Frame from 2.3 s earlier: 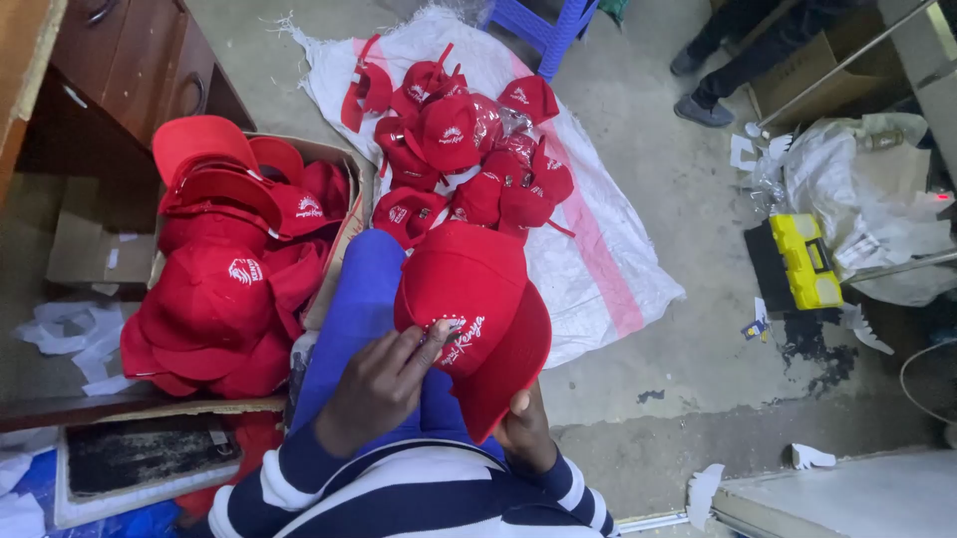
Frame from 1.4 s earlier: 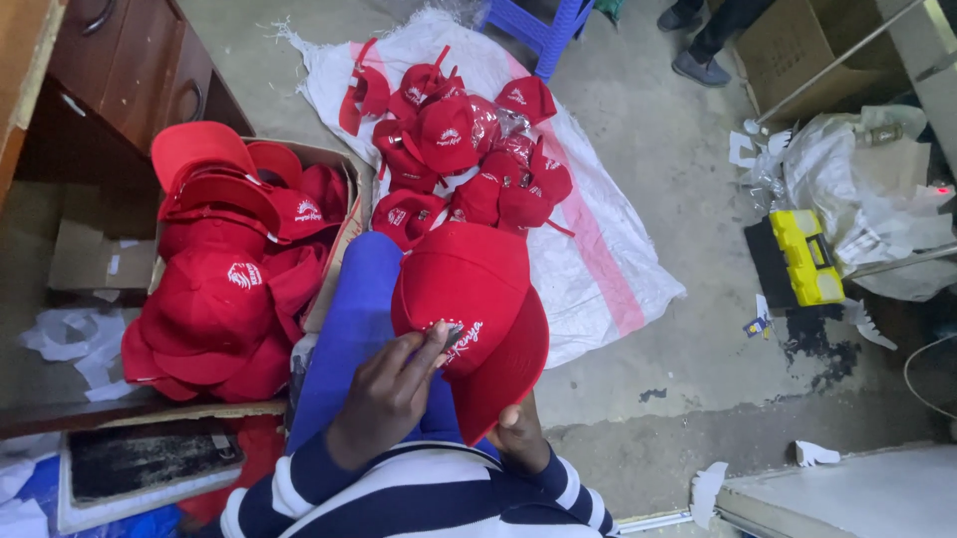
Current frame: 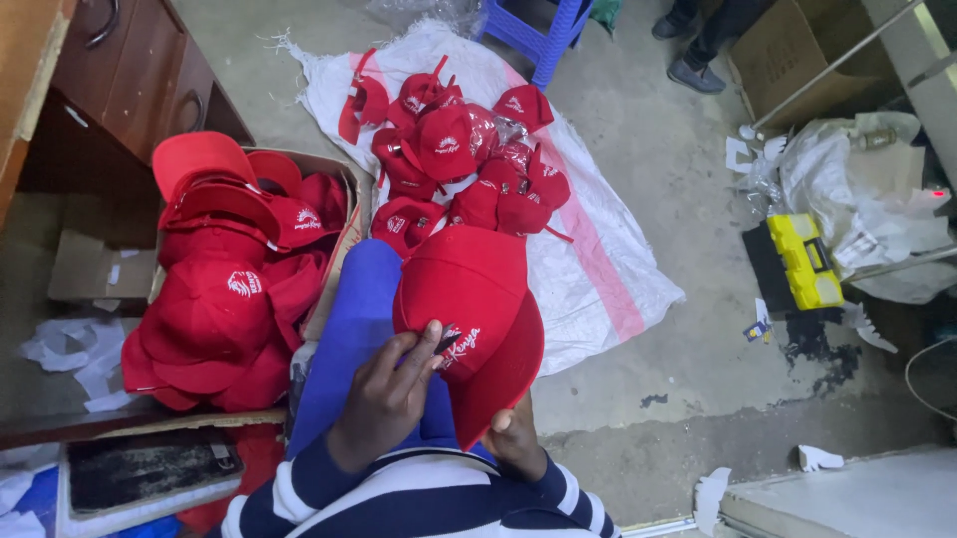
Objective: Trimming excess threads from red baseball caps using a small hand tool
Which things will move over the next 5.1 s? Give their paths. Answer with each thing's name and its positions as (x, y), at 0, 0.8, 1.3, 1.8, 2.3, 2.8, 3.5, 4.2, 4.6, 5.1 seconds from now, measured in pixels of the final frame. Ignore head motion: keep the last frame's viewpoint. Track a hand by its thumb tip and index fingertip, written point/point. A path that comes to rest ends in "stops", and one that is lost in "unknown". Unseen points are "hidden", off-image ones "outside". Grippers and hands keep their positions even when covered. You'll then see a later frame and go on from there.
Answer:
red baseball cap with white logos: (470, 327) (453, 333) (434, 289) (458, 311) (438, 318) (450, 338) (462, 346) stops
left hand: (436, 361)/(437, 325) (380, 328)/(356, 291) (397, 354)/(378, 291) (413, 376)/(405, 346) (399, 376)/(386, 327) (424, 377)/(438, 341) (428, 382)/(431, 340) (444, 383)/(444, 338) (434, 385)/(451, 344) (433, 383)/(439, 345)
right hand: (533, 399)/(510, 351) (545, 358)/(518, 335) (404, 393)/(411, 354) (458, 393)/(475, 317) (468, 327)/(476, 338) (460, 379)/(476, 367) (461, 384)/(466, 338) (457, 385)/(459, 374) (455, 387)/(457, 355) (450, 396)/(449, 378)

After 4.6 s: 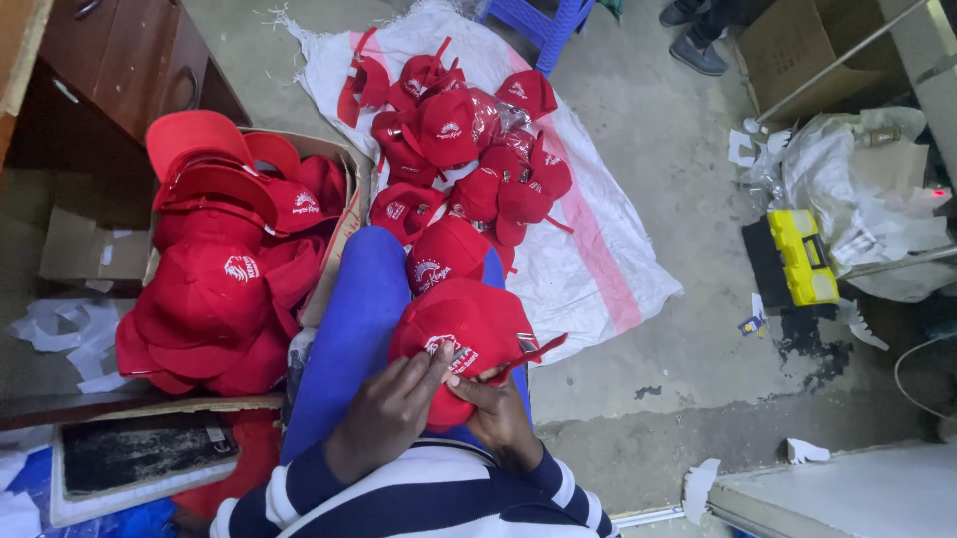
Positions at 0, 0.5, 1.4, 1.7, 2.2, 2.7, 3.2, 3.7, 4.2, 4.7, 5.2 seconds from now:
small purple thread snips: (447, 355) (444, 353) (446, 359) (450, 357) (449, 352) (440, 374) (447, 385) (450, 380) (450, 379) (450, 377) (448, 370)
left hand: (432, 382)/(449, 341) (431, 380)/(437, 342) (438, 380)/(437, 340) (439, 380)/(441, 339) (436, 374)/(441, 336) (433, 392)/(439, 352) (444, 405)/(446, 364) (447, 403)/(447, 364) (446, 403)/(448, 366) (447, 398)/(445, 361) (448, 393)/(443, 353)
right hand: (453, 383)/(455, 350) (448, 392)/(446, 373) (454, 394)/(445, 377) (459, 379)/(458, 347) (450, 387)/(444, 368) (488, 346)/(475, 367) (495, 346)/(472, 349) (498, 348)/(480, 343) (497, 350)/(491, 358) (494, 351)/(481, 354) (495, 346)/(485, 343)

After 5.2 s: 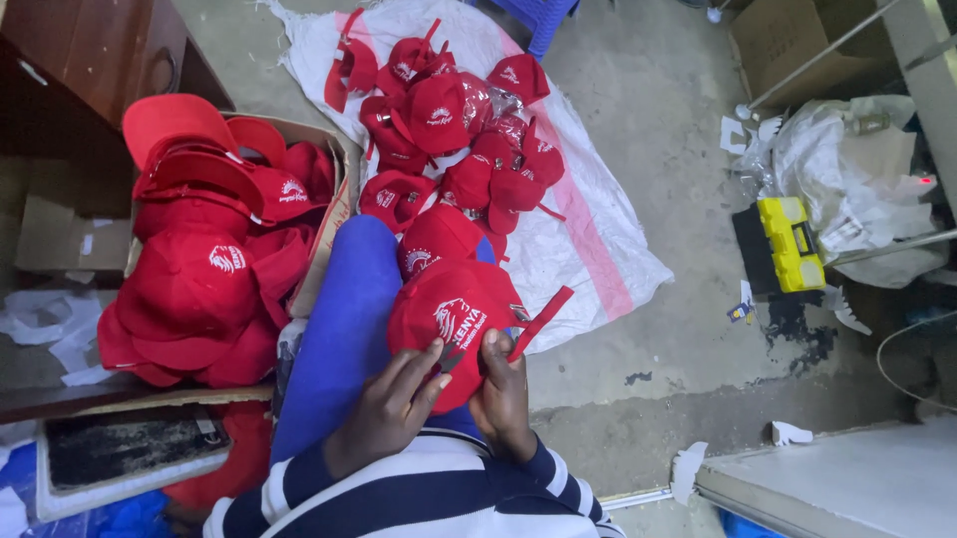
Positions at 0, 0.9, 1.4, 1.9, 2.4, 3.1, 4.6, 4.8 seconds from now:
red baseball cap with white logos: (455, 329) (458, 340) (460, 324) (459, 342) (458, 345) (457, 344) (409, 323) (414, 322)
small purple thread snips: (446, 360) hidden hidden (437, 359) (434, 361) (434, 356) (393, 379) (386, 390)
left hand: (445, 383)/(440, 343) (441, 428)/(457, 430) (417, 358)/(431, 311) (437, 376)/(443, 330) (436, 379)/(442, 335) (435, 375)/(440, 334) (430, 383)/(439, 370) (419, 406)/(414, 416)
right hand: (493, 336)/(482, 333) (491, 356)/(484, 322) (471, 372)/(480, 337) (478, 364)/(480, 331) (477, 366)/(477, 332) (476, 364)/(474, 339) (423, 398)/(418, 333) (477, 291)/(426, 288)

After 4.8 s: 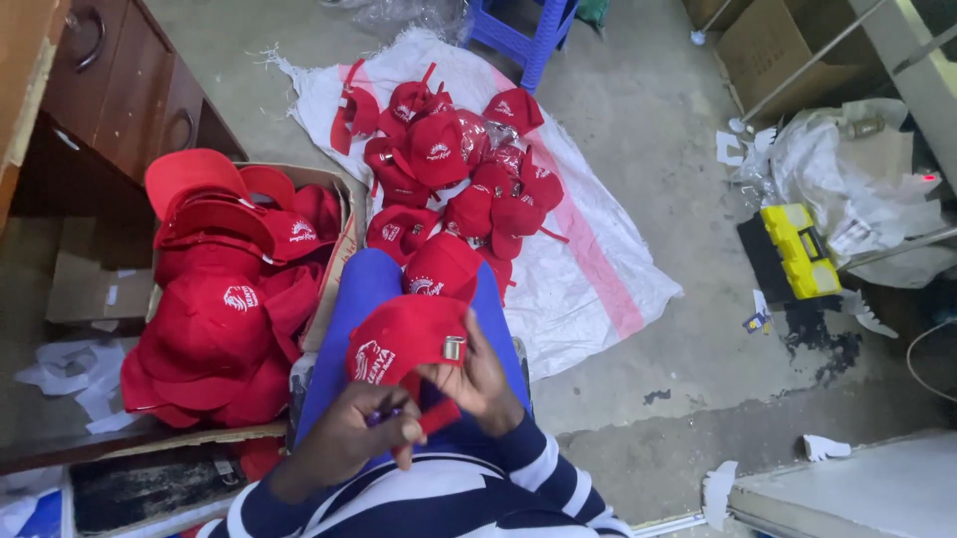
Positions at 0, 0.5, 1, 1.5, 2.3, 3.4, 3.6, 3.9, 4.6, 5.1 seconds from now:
red baseball cap with white logos: (410, 347) (443, 310) (445, 329) (453, 323) (453, 321) (450, 320) (453, 322) (450, 323) (454, 316) (437, 331)
small purple thread snips: (384, 414) (399, 378) (394, 375) (377, 382) (376, 376) (395, 386) (394, 382) (400, 387) (406, 381) (398, 368)
left hand: (417, 427)/(414, 438) (432, 393)/(420, 362) (434, 379)/(424, 359) (411, 384)/(414, 391) (408, 376)/(408, 384) (430, 388)/(428, 388) (428, 382)/(431, 389) (438, 387)/(429, 394) (437, 385)/(437, 357) (429, 385)/(425, 383)
right hand: (472, 311)/(422, 313) (436, 364)/(430, 350) (431, 376)/(430, 352) (462, 348)/(454, 342) (462, 348)/(452, 341) (449, 359)/(452, 343) (448, 364)/(446, 344) (448, 362)/(454, 334) (450, 364)/(455, 326) (428, 380)/(425, 360)

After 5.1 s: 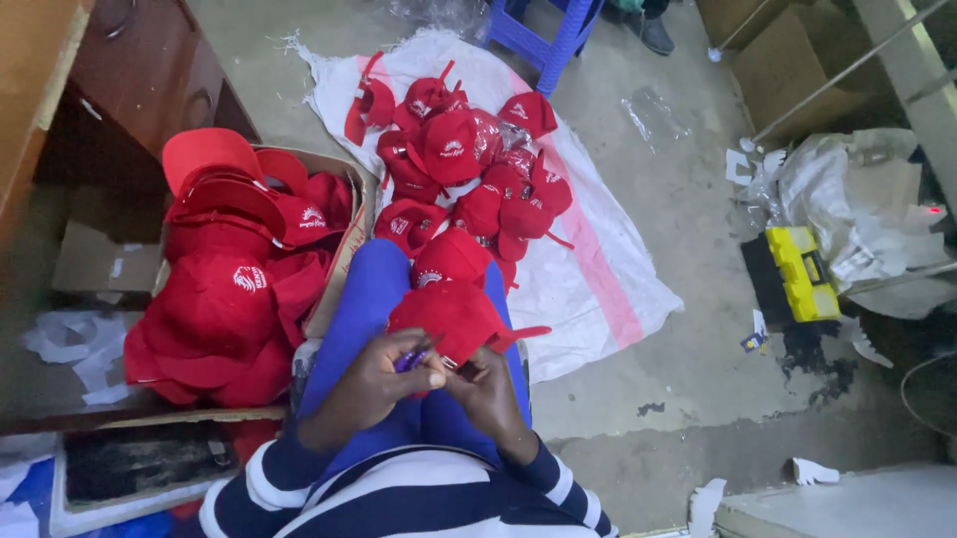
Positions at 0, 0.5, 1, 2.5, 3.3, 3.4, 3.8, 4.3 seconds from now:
red baseball cap with white logos: (450, 327) (445, 333) (470, 343) (441, 365) (438, 356) (426, 375) (389, 326) (320, 200)
small purple thread snips: (410, 360) (414, 370) (401, 373) (430, 371) (343, 298) (333, 290) (306, 269) (209, 263)
left hand: (439, 380)/(435, 378) (434, 377)/(442, 371) (415, 390)/(405, 395) (434, 360)/(439, 332) (392, 348)/(398, 335) (355, 294)/(364, 278) (337, 265)/(326, 259) (225, 258)/(212, 251)
right hand: (436, 375)/(435, 355) (468, 364)/(452, 334) (464, 390)/(466, 381) (457, 363)/(462, 344) (487, 363)/(488, 336) (493, 361)/(482, 326) (500, 297)/(479, 280) (497, 306)/(479, 299)

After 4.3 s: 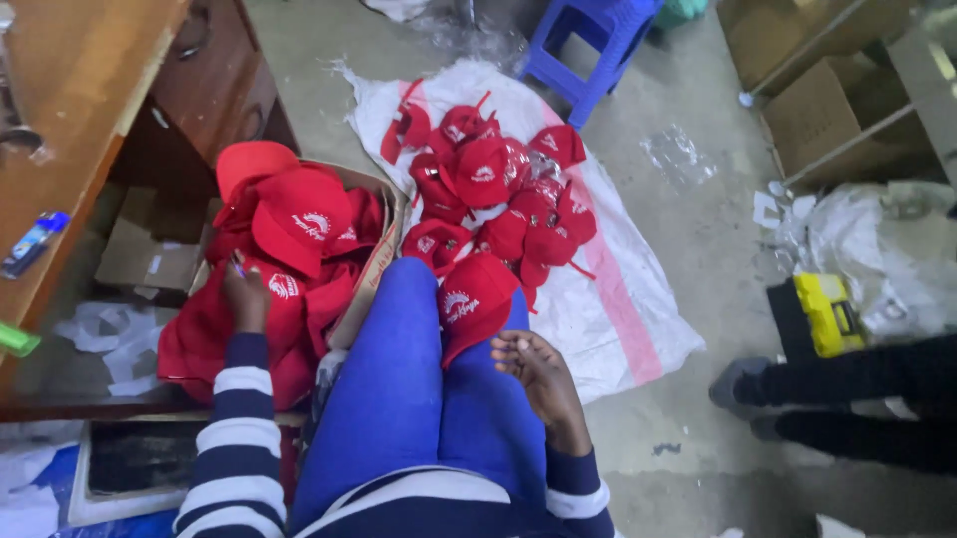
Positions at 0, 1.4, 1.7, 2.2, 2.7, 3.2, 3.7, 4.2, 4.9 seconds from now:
red baseball cap with white logos: (477, 303) (516, 399) (517, 400) (509, 387) (538, 430) (500, 408) (515, 428) (480, 392) (493, 399)
small purple thread snips: (242, 271) (440, 325) (413, 318) (406, 313) hidden hidden hidden (448, 398) (463, 391)
left hand: (258, 267)/(246, 259) (452, 323)/(454, 327) (434, 315)/(440, 334) (424, 310)/(441, 292) (449, 394)/(466, 353) (444, 402)/(461, 366) (435, 411)/(448, 364) (454, 414)/(453, 363) (451, 413)/(465, 367)
right hand: (525, 341)/(506, 331) (531, 418)/(548, 457) (544, 383)/(498, 390) (485, 372)/(496, 350) (530, 439)/(544, 447) (491, 384)/(478, 381) (477, 439)/(475, 397) (474, 407)/(487, 385) (473, 417)/(476, 429)

